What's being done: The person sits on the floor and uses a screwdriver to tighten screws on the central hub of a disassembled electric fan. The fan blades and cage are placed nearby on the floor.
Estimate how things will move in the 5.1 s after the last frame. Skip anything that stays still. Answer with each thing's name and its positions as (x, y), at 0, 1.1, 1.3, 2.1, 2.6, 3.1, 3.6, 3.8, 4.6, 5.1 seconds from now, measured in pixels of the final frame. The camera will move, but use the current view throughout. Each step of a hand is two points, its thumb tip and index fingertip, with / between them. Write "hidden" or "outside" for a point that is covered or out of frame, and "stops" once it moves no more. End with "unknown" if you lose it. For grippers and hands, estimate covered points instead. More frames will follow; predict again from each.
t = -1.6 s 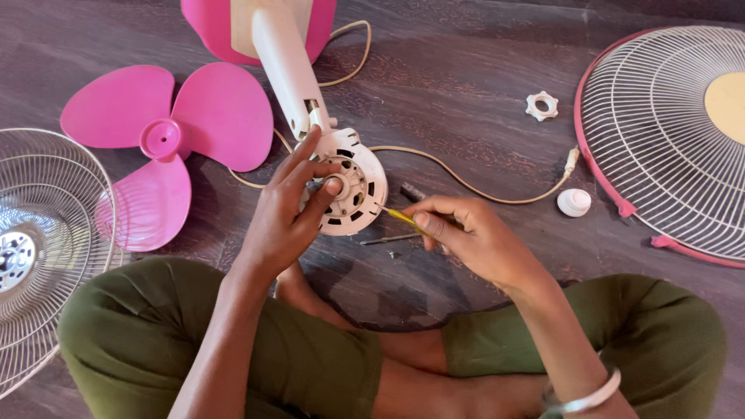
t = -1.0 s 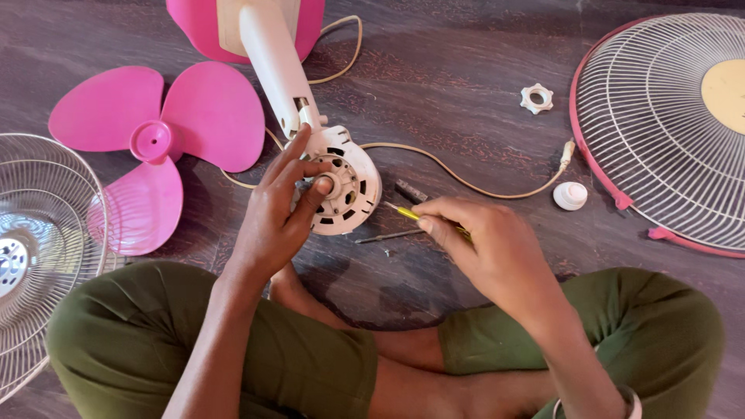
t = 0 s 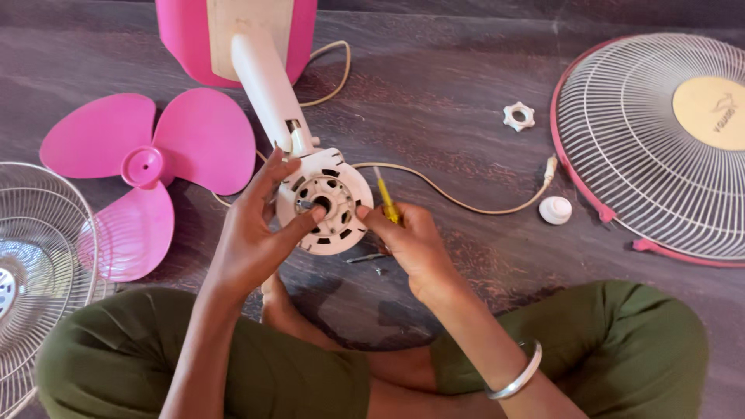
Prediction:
yellow screwdriver: (389, 206) (339, 141) (330, 146) (347, 137) (344, 133) (346, 133) (381, 163) (386, 182) (377, 182) (382, 206)
left hand: (317, 212)/(295, 165) (278, 175)/(282, 186) (292, 184)/(274, 191) (307, 180)/(288, 188) (289, 163)/(287, 185) (272, 161)/(285, 183) (282, 209)/(293, 229) (288, 219)/(292, 230) (304, 221)/(285, 236) (302, 223)/(288, 233)
right hand: (361, 209)/(367, 227) (311, 166)/(332, 163) (303, 170)/(326, 169) (324, 167)/(344, 164) (327, 148)/(345, 161) (327, 157)/(346, 160) (356, 180)/(376, 190) (357, 199)/(374, 204) (349, 202)/(364, 204) (352, 222)/(368, 222)

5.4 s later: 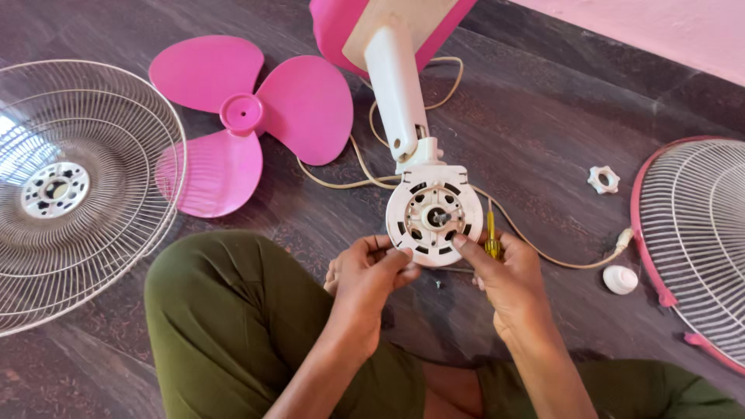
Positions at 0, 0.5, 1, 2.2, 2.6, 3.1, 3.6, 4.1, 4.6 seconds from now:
yellow screwdriver: (491, 235) (493, 242) (498, 251) hidden hidden hidden (478, 280) (505, 260) (501, 253)
left hand: (404, 250)/(397, 242) (420, 260)/(382, 243) (467, 233)/(462, 180) (466, 235)/(421, 157) (471, 236)/(423, 164) (471, 238)/(421, 167) (471, 239)/(420, 166) (424, 229)/(398, 172) (407, 206)/(397, 207)
right hand: (459, 241)/(463, 245) (463, 241)/(464, 243) (487, 241)/(476, 249) (474, 267)/(460, 259) (475, 262)/(460, 263) (477, 259)/(465, 271) (477, 260)/(463, 268) (478, 249)/(475, 255) (468, 243)/(469, 257)

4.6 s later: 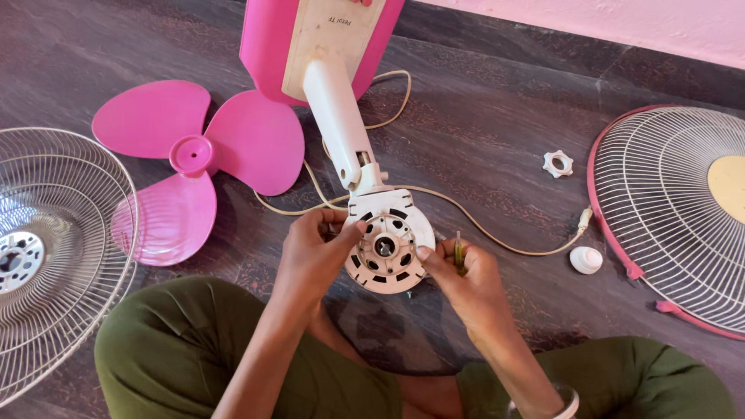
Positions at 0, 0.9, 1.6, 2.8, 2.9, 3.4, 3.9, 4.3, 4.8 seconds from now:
yellow screwdriver: (459, 256) (460, 260) (443, 198) (451, 209) (459, 221) (461, 291) (454, 289) (457, 293) (460, 291)
round white fan motor cover: (388, 243) (389, 247) (388, 256) (388, 258) (385, 256) (380, 260) stops
left hand: (359, 223)/(353, 223) (363, 227)/(342, 225) (358, 215)/(352, 210) (354, 225)/(345, 226) (344, 244)/(338, 249) (354, 258)/(334, 260) (356, 262)/(337, 259) (355, 259)/(333, 254) (345, 257)/(332, 252)
right hand: (424, 251)/(429, 263) (424, 255)/(431, 266) (400, 212)/(404, 208) (402, 216)/(410, 208) (419, 218)/(426, 221) (417, 270)/(423, 271) (410, 269)/(419, 272) (417, 270)/(424, 271) (420, 269)/(423, 268)

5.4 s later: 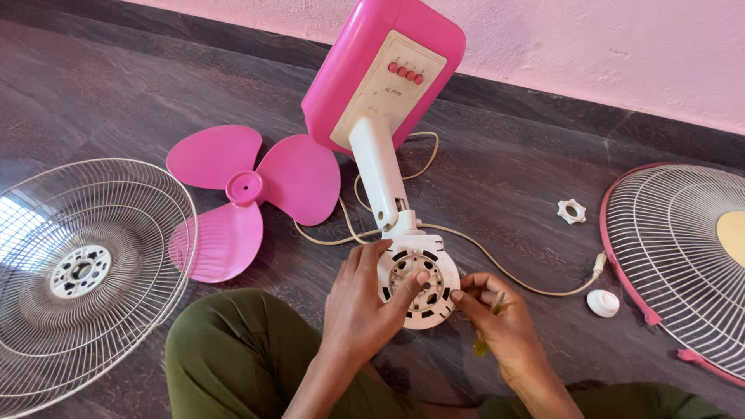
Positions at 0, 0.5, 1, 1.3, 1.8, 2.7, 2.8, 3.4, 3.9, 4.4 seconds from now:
yellow screwdriver: (491, 314) (494, 316) (494, 314) (493, 324) (478, 340) (514, 319) (521, 314) (515, 309) hidden hidden
left hand: (425, 273)/(384, 243) (432, 280)/(399, 258) (427, 281)/(400, 265) (430, 280)/(392, 255) (429, 279)/(369, 239) (431, 280)/(386, 239) (431, 281)/(389, 244) (432, 285)/(378, 237) (433, 289)/(377, 241) (435, 290)/(377, 241)
right hand: (457, 293)/(455, 290) (458, 291)/(456, 283) (460, 293)/(458, 288) (458, 294)/(458, 299) (443, 305)/(448, 308) (490, 282)/(495, 272) (500, 288)/(506, 274) (501, 289)/(511, 274) (503, 291)/(508, 281) (492, 304)/(492, 297)

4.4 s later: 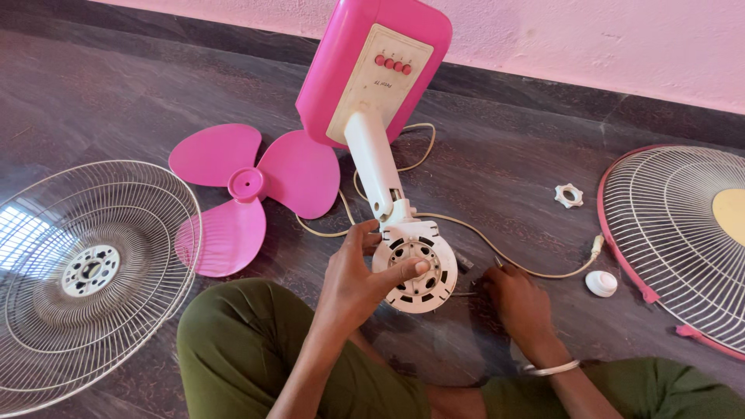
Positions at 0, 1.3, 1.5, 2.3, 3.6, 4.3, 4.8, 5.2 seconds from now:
left hand: (426, 268)/(371, 225) (425, 262)/(377, 213) stops
right hand: (488, 286)/(488, 279) (442, 272)/(438, 255) (443, 273)/(440, 258) (448, 272)/(437, 256) (444, 268)/(442, 261) (447, 267)/(449, 254) (443, 267)/(445, 257) (440, 266)/(446, 253)

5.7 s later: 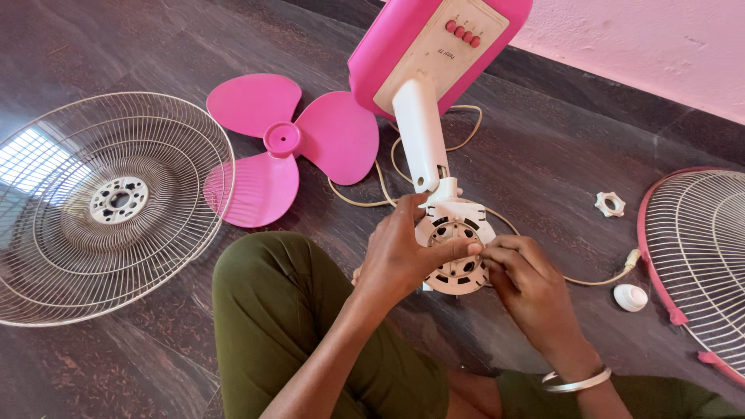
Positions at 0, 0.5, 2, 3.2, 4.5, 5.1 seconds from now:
small metal screw: hidden hidden hidden hidden (510, 264) (470, 272)
left hand: (482, 252)/(424, 196) (482, 252)/(424, 197) (479, 246)/(422, 198) (478, 248)/(423, 199) (480, 248)/(425, 199) (481, 249)/(430, 212)
right hand: (484, 268)/(485, 251) (488, 275)/(483, 253) (465, 303)/(467, 290) (462, 304)/(458, 285) (511, 274)/(514, 260) (475, 283)/(473, 269)

